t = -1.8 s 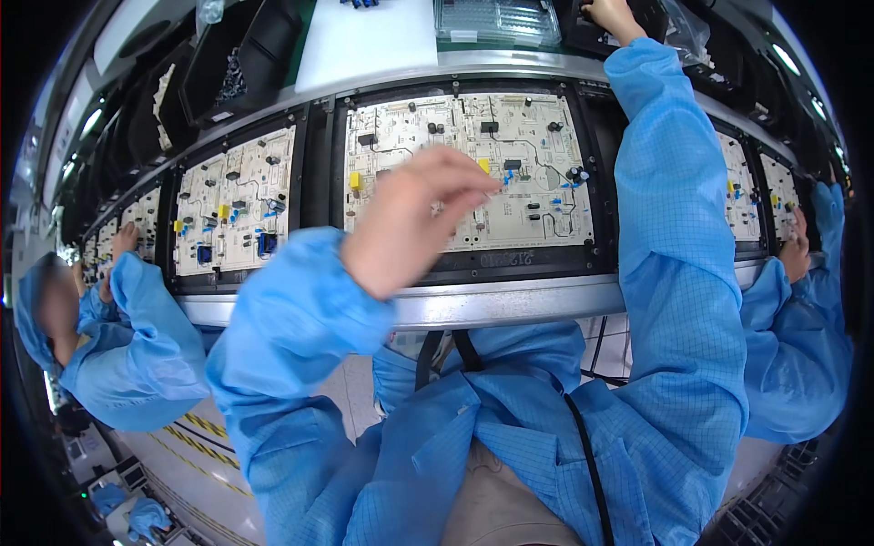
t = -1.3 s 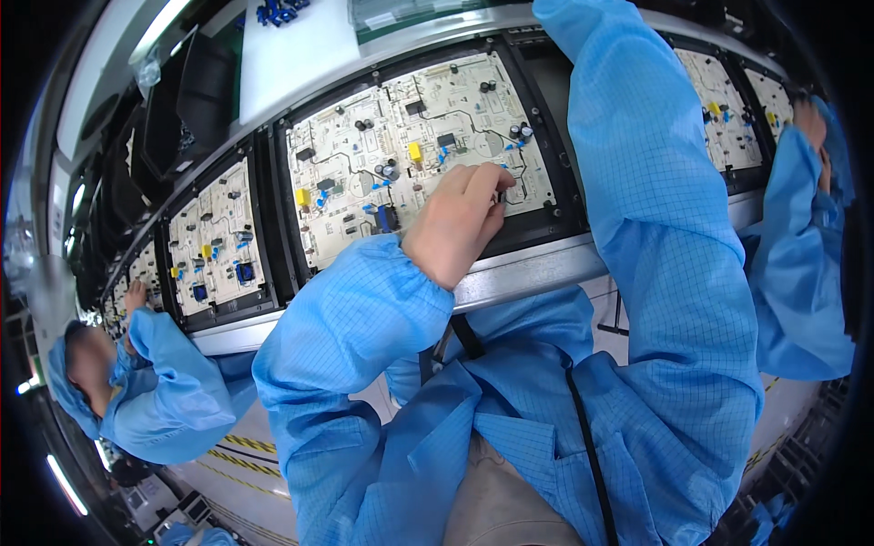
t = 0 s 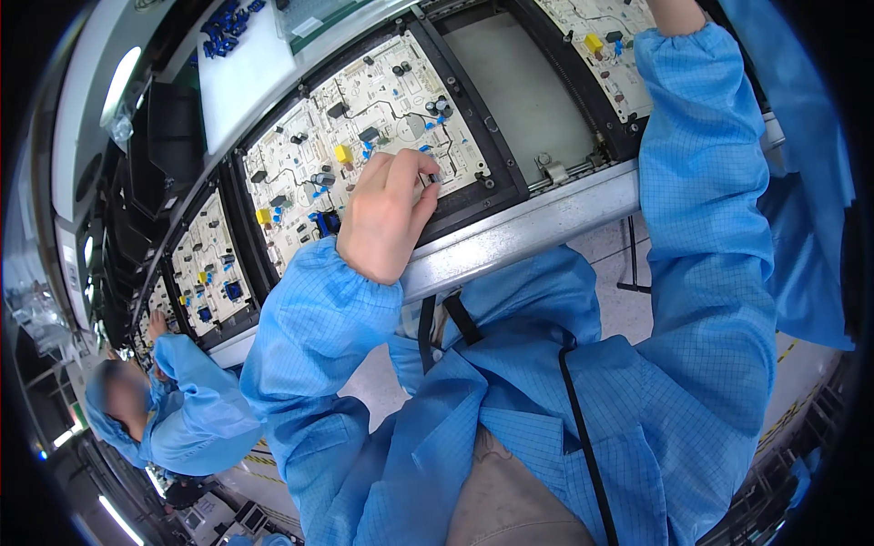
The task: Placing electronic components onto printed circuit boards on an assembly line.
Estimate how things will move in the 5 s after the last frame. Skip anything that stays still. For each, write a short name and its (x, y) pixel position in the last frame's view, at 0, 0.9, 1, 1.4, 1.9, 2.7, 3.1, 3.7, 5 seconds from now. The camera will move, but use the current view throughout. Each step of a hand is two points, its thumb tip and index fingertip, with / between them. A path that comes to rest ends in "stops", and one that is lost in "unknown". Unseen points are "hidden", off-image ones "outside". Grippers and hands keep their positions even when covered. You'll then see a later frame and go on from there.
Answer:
black cylindrical capacitor: hidden outside outside (623, 6) (617, 2) outside outside (617, 2) hidden
blue and black transformer: hidden hidden hidden (225, 50) (206, 48) (292, 34) (319, 117) (369, 101) (420, 143)
left hand: (429, 189)/(426, 170) (250, 44)/(218, 43) (250, 45)/(220, 45) (240, 47)/(218, 48) (217, 38)/(207, 40) (249, 36)/(293, 2) (284, 72)/(338, 94) (350, 105)/(377, 82) (434, 164)/(408, 134)
right hand: outside outside outside (630, 10)/outside (631, 8)/outside (627, 6)/outside (619, 1)/outside (625, 5)/outside unknown

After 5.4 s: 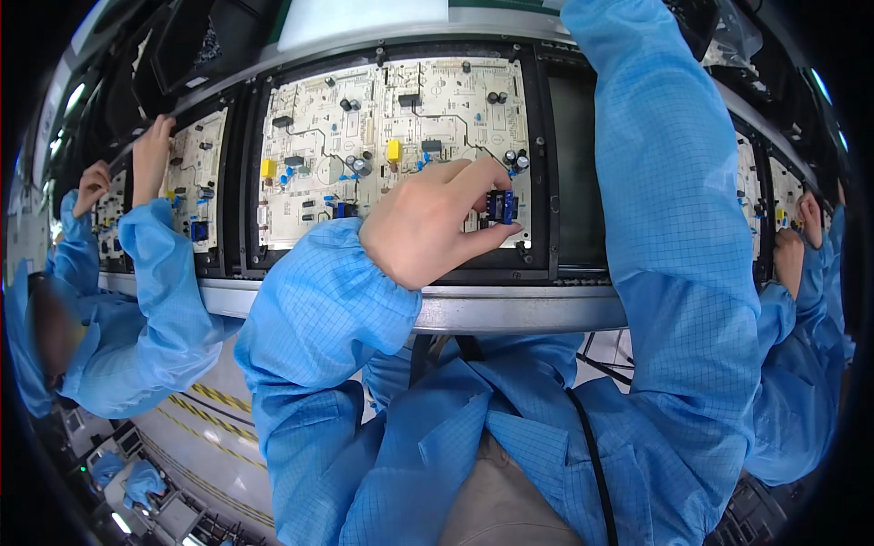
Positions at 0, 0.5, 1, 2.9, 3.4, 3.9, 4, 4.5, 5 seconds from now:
black rectangular component: hidden hidden hidden hidden hidden hidden (703, 88) (654, 117) (659, 130)
left hand: (505, 228)/(497, 189) (491, 234)/(492, 196) (485, 235)/(482, 196) (484, 233)/(485, 194) (479, 225)/(476, 188) (479, 232)/(482, 191) (476, 235)/(477, 193) (344, 26)/(341, 16) (248, 14)/(251, 14)

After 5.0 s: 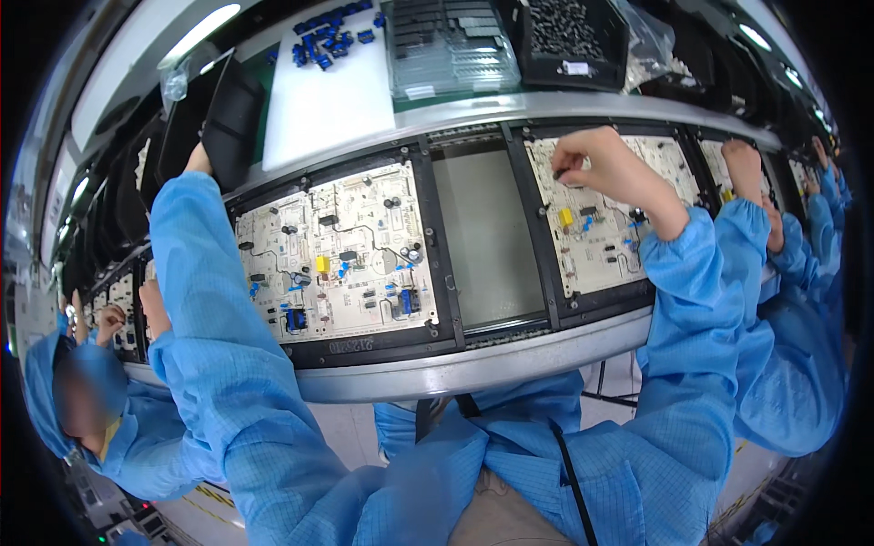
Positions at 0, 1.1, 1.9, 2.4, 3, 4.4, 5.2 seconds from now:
blue and black transformer: hidden hidden (651, 267) (668, 241) (645, 246) (642, 254) (642, 254)
small black capacitor: hidden hidden (580, 230) (560, 186) hidden (620, 264) (617, 257)
left hand: (212, 136)/(215, 134) (417, 57)/(419, 48) (580, 239)/(583, 222) (560, 198)/(559, 179) (539, 164)/(538, 149) (614, 271)/(615, 257) (613, 267)/(611, 252)
right hand: (565, 181)/(557, 165) (636, 74)/(635, 37) (651, 280)/(646, 249) (664, 249)/(662, 224) (652, 256)/(639, 226) (582, 42)/(584, 36) (574, 36)/(577, 31)

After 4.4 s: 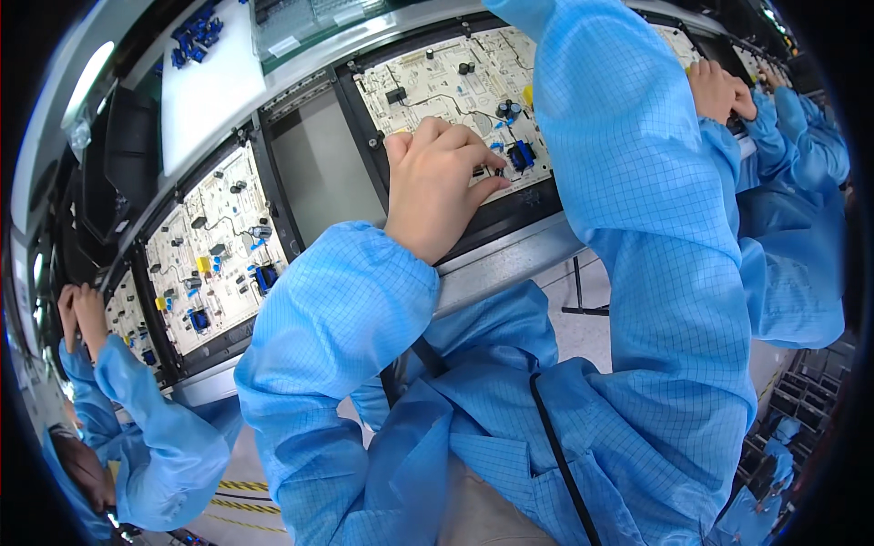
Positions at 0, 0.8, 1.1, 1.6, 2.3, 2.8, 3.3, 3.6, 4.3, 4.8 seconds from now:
blue and black transformer: hidden hidden hidden hidden hidden hidden hidden hidden (212, 46) (189, 46)
left hand: (498, 183)/(494, 167) (493, 179)/(487, 162) (495, 178)/(489, 162) (493, 178)/(487, 167) (496, 173)/(482, 151) (179, 103)/(170, 91) (208, 64)/(177, 56) (218, 46)/(191, 43) (220, 47)/(206, 43) (186, 45)/(188, 49)
right hand: outside outside outside outside (569, 27)/(568, 21) (569, 49)/(560, 42) (567, 50)/(560, 39) (577, 58)/(570, 45) (573, 53)/(564, 39) (565, 50)/(559, 37)

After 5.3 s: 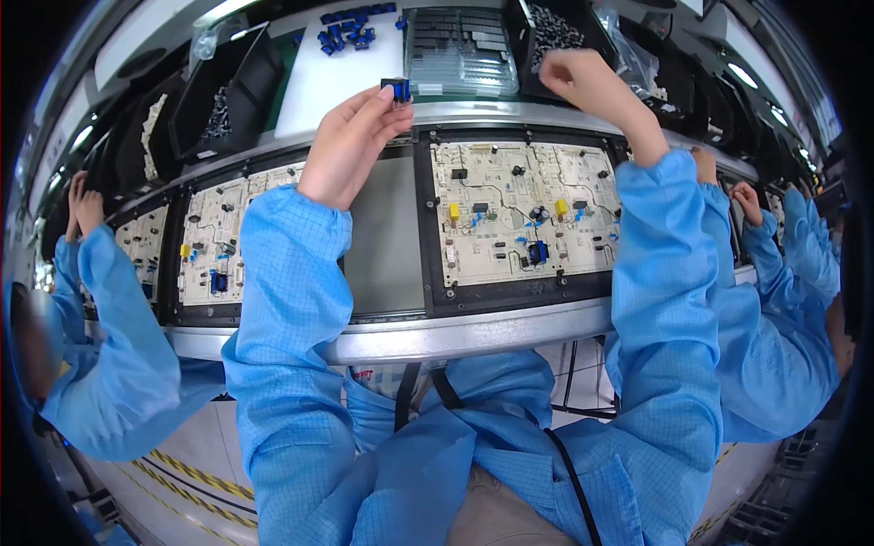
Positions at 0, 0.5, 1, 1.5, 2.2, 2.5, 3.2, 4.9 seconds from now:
blue and black transformer: (397, 90) (413, 119) (431, 119) (421, 135) (434, 135) (439, 136) (443, 140) (487, 143)
black rectangular component: hidden hidden (508, 46) (575, 143) (558, 164) (561, 168) stops
left hand: (386, 88)/(402, 94) (405, 115)/(414, 122) (421, 115)/(441, 97) (415, 120)/(445, 124) (430, 125)/(450, 127) (432, 124)/(454, 131) (432, 128)/(461, 134) (484, 153)/(469, 133)
right hand: (548, 82)/(549, 79) (491, 45)/(492, 45) (517, 46)/(519, 43) (577, 139)/(574, 132) (562, 163)/(552, 151) (565, 167)/(554, 156) (549, 125)/(541, 104) (382, 84)/(374, 68)

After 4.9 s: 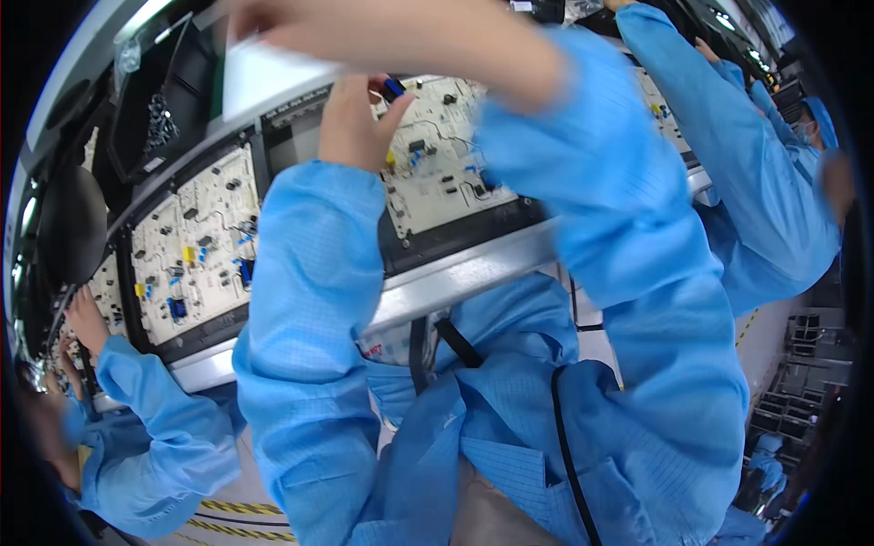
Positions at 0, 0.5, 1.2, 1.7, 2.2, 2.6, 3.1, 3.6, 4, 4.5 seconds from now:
blue and black transformer: (393, 90) (406, 98) (416, 97) (436, 103) (481, 123) (490, 126) (535, 123) (572, 122) (597, 123) (575, 145)
left hand: (393, 101)/(371, 86) (421, 107)/(396, 92) (430, 109)/(407, 93) (451, 122)/(426, 98) (480, 140)/(474, 106) (494, 146)/(477, 112) (503, 124)/(511, 114) (541, 122)/(553, 108) (437, 30)/(426, 0) (160, 135)/(154, 132)
right hand: (248, 66)/(236, 54) (580, 170)/(574, 158) (573, 169)/(572, 154) (572, 168)/(570, 152) (524, 128)/(513, 98) (549, 125)/(533, 95) (508, 144)/(501, 105) (544, 121)/(534, 80) (602, 135)/(588, 106) (584, 152)/(567, 130)

